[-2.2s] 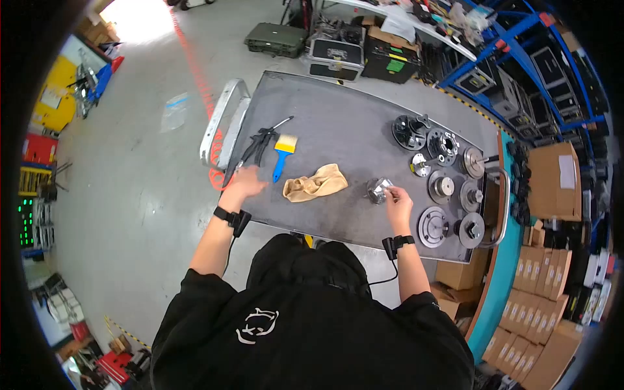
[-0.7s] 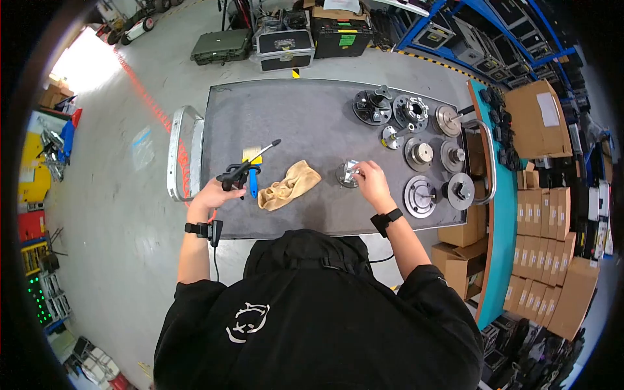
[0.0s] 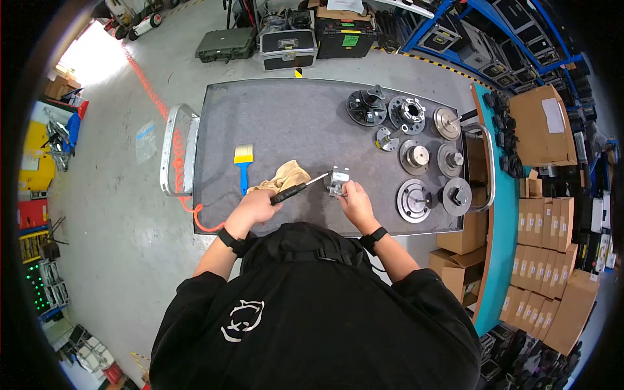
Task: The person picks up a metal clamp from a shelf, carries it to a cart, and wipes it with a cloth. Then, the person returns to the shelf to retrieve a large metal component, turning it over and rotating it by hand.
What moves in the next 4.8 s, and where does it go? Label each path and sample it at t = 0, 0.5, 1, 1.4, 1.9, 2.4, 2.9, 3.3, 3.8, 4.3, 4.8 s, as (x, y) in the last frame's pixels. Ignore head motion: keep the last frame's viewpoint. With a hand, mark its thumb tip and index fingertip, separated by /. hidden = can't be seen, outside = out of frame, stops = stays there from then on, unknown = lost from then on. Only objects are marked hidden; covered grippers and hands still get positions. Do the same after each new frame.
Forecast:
black air blow gun: (290, 192) (287, 197) (269, 189) (271, 197) (275, 196) (282, 197) (253, 188) (278, 188) (281, 198) (268, 195) (282, 196)
silver metal clamp fixture: (337, 181) (339, 182) (338, 183) (336, 183) (341, 180) (340, 178) (338, 186) (331, 178) (330, 172) (327, 165) (345, 164)
left hand: (281, 205)/(275, 203) (279, 210)/(269, 203) (264, 206)/(253, 202) (263, 215)/(256, 209) (265, 214)/(257, 209) (270, 214)/(262, 206) (251, 210)/(243, 213) (267, 207)/(263, 198) (271, 214)/(264, 208) (260, 213)/(252, 209) (271, 208)/(262, 205)
right hand: (340, 196)/(346, 190) (340, 197)/(349, 192) (340, 197)/(348, 193) (340, 197)/(350, 194) (349, 186)/(360, 182) (353, 179)/(358, 167) (344, 174)/(350, 164) (344, 166)/(353, 158) (341, 155)/(352, 150) (339, 148)/(348, 143) (366, 156)/(377, 152)

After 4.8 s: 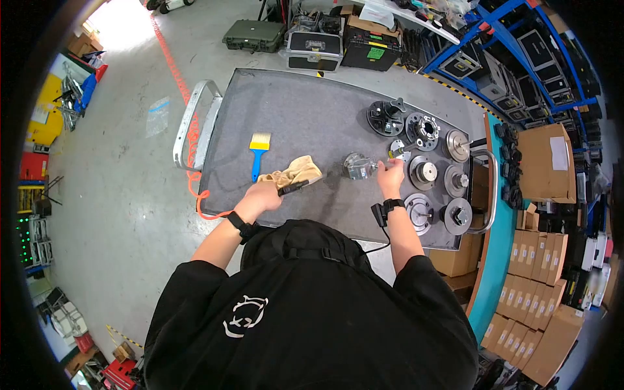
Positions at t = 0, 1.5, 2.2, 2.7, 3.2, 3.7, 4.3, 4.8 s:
black air blow gun: (293, 187) (242, 144) stops
silver metal clamp fixture: (359, 167) (361, 185) (363, 191) (367, 193) (374, 196) (369, 194) (366, 205) (368, 204)
tan cloth: (293, 173) (293, 173) (293, 173) (306, 180) (354, 183) (349, 186) (354, 192) (355, 189)
left hand: (282, 196)/(273, 193) (242, 157)/(229, 155) (245, 154)/(232, 139) (306, 188)/(307, 176) (347, 200)/(349, 195) (350, 187)/(350, 184) (353, 182)/(350, 184) (349, 196)/(346, 193)
right hand: (380, 163)/(391, 160) (383, 180)/(390, 177) (385, 194)/(392, 191) (387, 196)/(393, 194) (388, 198)/(393, 196) (387, 195)/(392, 192) (383, 193)/(388, 188) (391, 188)/(389, 183)

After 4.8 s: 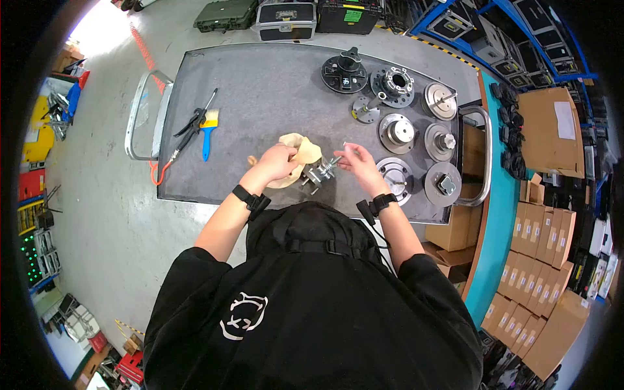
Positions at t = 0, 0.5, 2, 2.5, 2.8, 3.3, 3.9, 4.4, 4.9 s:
silver metal clamp fixture: (320, 173) (319, 171) (337, 158) (326, 158) (324, 166) (318, 159) (320, 154) (322, 150) (327, 149)
tan cloth: (297, 156) (306, 160) (325, 151) (337, 153) (329, 151) (325, 153) (327, 152) (332, 158) (334, 159)
left hand: (295, 165)/(293, 162) (299, 172)/(297, 161) (314, 155)/(322, 147) (326, 158)/(328, 146) (320, 158)/(326, 143) (310, 159)/(320, 150) (319, 157)/(323, 146) (319, 163)/(326, 149) (328, 162)/(335, 150)
right hand: (346, 151)/(346, 146) (363, 138)/(342, 141) (325, 164)/(337, 148) (335, 168)/(353, 139) (333, 169)/(339, 144) (329, 169)/(329, 152) (331, 164)/(333, 148) (338, 168)/(339, 159) (339, 167)/(340, 154)

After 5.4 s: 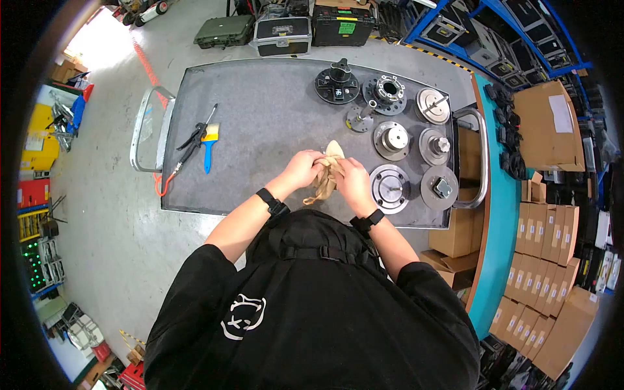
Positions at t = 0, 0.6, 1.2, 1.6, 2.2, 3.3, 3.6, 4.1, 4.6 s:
silver metal clamp fixture: hidden hidden hidden (348, 167) (336, 162) (329, 165) (329, 172) stops
tan cloth: (328, 170) (332, 174) (337, 168) (333, 161) (300, 143) (277, 160) (311, 165) (304, 167) (304, 163)
left hand: (321, 165)/(325, 159) (322, 167)/(330, 160) (332, 181)/(338, 158) (329, 162)/(334, 152) (291, 136)/(300, 135) (269, 152)/(267, 142) (304, 162)/(312, 148) (304, 168)/(306, 164) (300, 171)/(301, 160)
right hand: (337, 171)/(339, 162) (341, 179)/(342, 174) (341, 172)/(344, 161) (349, 171)/(355, 157) (344, 171)/(351, 159) (344, 161)/(346, 159) (343, 167)/(343, 166) stops

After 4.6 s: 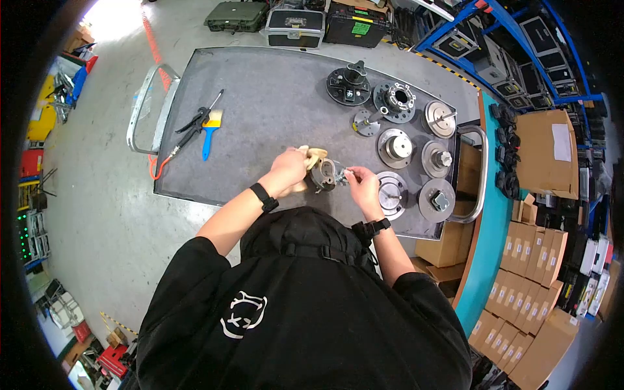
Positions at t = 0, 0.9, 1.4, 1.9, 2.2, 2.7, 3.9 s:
tan cloth: (308, 162) (306, 160) (295, 177) (312, 175) (317, 161) (312, 163) (275, 175)
left hand: (303, 169)/(305, 158) (308, 164)/(312, 159) (290, 175)/(287, 172) (312, 185)/(315, 180) (313, 177)/(310, 176) (307, 174)/(308, 171) (262, 171)/(263, 170)
right hand: (348, 172)/(349, 171) (342, 176)/(345, 173) (341, 177)/(344, 175) (344, 176)/(347, 175) (346, 175)/(350, 173) (342, 176)/(346, 175) (349, 159)/(351, 162)

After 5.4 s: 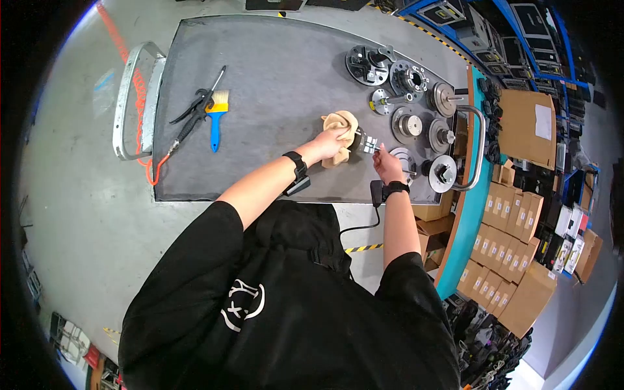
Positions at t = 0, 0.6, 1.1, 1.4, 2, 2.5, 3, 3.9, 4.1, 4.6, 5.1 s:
silver metal clamp fixture: (365, 142) (364, 146) (363, 145) (359, 146) (361, 145) (358, 144) (352, 142) (323, 140) (314, 148) (316, 156) (322, 153)
tan cloth: (339, 135) (343, 135) (342, 138) (333, 145) (335, 142) (329, 152) (322, 159) (260, 163) (253, 160) (294, 138) (273, 160)
left hand: (346, 143)/(350, 131) (344, 140)/(352, 135) (341, 145)/(348, 143) (329, 155)/(334, 157) (333, 145)/(341, 135) (324, 152)/(337, 150) (310, 160)/(313, 164) (254, 158)/(261, 157) (247, 154)/(256, 151) (288, 160)/(291, 154) (264, 166)/(268, 160)
right hand: (381, 143)/(378, 152) (381, 149)/(376, 155) (379, 148)/(375, 154) (378, 144)/(375, 149) (377, 141)/(373, 148) (375, 139)/(373, 147) (373, 138)/(369, 145) (329, 143)/(337, 143) (316, 164)/(323, 160) (312, 175)/(319, 173) (321, 168)/(327, 166)

